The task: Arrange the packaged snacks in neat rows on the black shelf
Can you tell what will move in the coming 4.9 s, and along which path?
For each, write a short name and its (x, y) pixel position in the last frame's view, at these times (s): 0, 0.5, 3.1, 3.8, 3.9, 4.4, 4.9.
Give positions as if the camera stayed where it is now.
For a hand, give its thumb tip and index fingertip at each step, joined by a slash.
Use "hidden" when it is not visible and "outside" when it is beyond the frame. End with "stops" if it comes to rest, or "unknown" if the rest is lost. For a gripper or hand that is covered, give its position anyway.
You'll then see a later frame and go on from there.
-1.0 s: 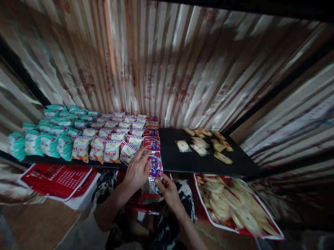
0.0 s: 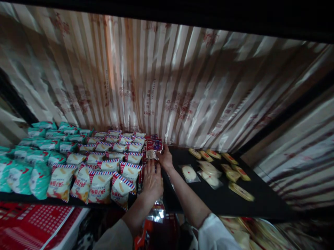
red and silver foil snack packet: hidden hidden outside outside (159, 243) (164, 189) (157, 165)
left hand: (161, 178)/(158, 164) (159, 175)/(156, 163) outside outside (148, 247)/outside (154, 205)/(151, 188) (154, 196)/(155, 180)
right hand: (158, 152)/(162, 144) (156, 153)/(157, 148) outside (183, 233)/(187, 210) (185, 239)/(184, 215) (173, 201)/(172, 192) (164, 168)/(165, 161)

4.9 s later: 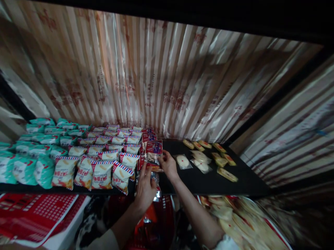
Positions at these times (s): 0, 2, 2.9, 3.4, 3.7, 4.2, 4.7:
red and silver foil snack packet: (153, 154) (149, 149) (149, 149) (149, 149) hidden hidden hidden
red and silver foil snack packet: hidden outside (154, 199) (160, 165) (152, 163) stops
left hand: (152, 180)/(152, 167) outside/(145, 237) (151, 198)/(150, 196) (150, 196)/(152, 182) (145, 192)/(148, 180) (143, 194)/(147, 184) (146, 193)/(147, 182)
right hand: (160, 157)/(161, 151) (156, 249)/(149, 246) (159, 210)/(157, 200) (164, 173)/(163, 170) (158, 169)/(161, 161) (157, 173)/(159, 164) (156, 175)/(159, 166)

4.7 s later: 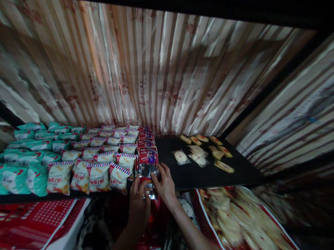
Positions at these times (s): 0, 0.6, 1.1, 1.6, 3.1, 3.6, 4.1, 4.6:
red and silver foil snack packet: hidden hidden (142, 244) (141, 245) (155, 138) (149, 131) stops
left hand: (145, 192)/(146, 182) (133, 225)/(138, 222) (134, 239)/(137, 240) (136, 247)/(143, 237) (156, 158)/(155, 146) (154, 144)/(150, 138) (153, 141)/(150, 137) (153, 140)/(150, 137)
right hand: (155, 173)/(157, 164) (154, 220)/(151, 215) outside (147, 241)/(138, 243) (159, 142)/(161, 139) (152, 134)/(154, 131) stops

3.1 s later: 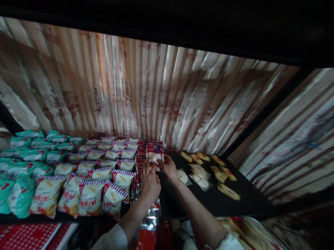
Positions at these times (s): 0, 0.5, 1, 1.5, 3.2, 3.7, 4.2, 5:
red and silver foil snack packet: (155, 155) (148, 146) (145, 145) (146, 145) (144, 151) stops
red and silver foil snack packet: hidden hidden hidden hidden outside outside outside (158, 169)
left hand: (155, 177)/(155, 164) (153, 161)/(150, 153) (152, 157)/(150, 152) (152, 156)/(150, 152) outside outside outside (155, 204)/(158, 184)
right hand: (159, 159)/(161, 156) (151, 149)/(154, 146) (151, 148)/(150, 148) (152, 148)/(152, 147) outside outside outside/(165, 228) (164, 180)/(163, 176)

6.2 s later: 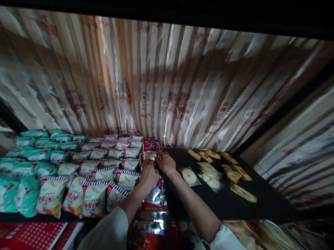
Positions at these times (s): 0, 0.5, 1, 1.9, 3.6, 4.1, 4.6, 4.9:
left hand: (154, 169)/(155, 161) (154, 170)/(155, 161) (158, 173)/(155, 163) (157, 175)/(155, 164) unknown
right hand: (157, 157)/(157, 155) (146, 147)/(145, 145) (145, 148)/(145, 144) (144, 149)/(143, 145) unknown

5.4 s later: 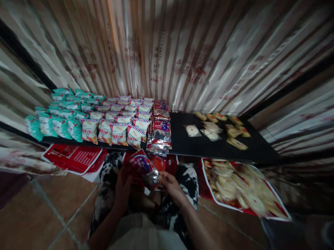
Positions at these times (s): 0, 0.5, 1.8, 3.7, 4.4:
red and silver foil snack packet: (145, 169) (153, 164) (166, 122) (162, 115) (163, 120)
left hand: (130, 174)/(128, 167) (151, 173)/(149, 174) (161, 128)/(163, 122) (167, 130)/(170, 123) (150, 163)/(152, 161)
right hand: (159, 175)/(157, 178) (172, 176)/(166, 173) (173, 117)/(173, 117) (168, 113)/(168, 111) (165, 158)/(163, 155)

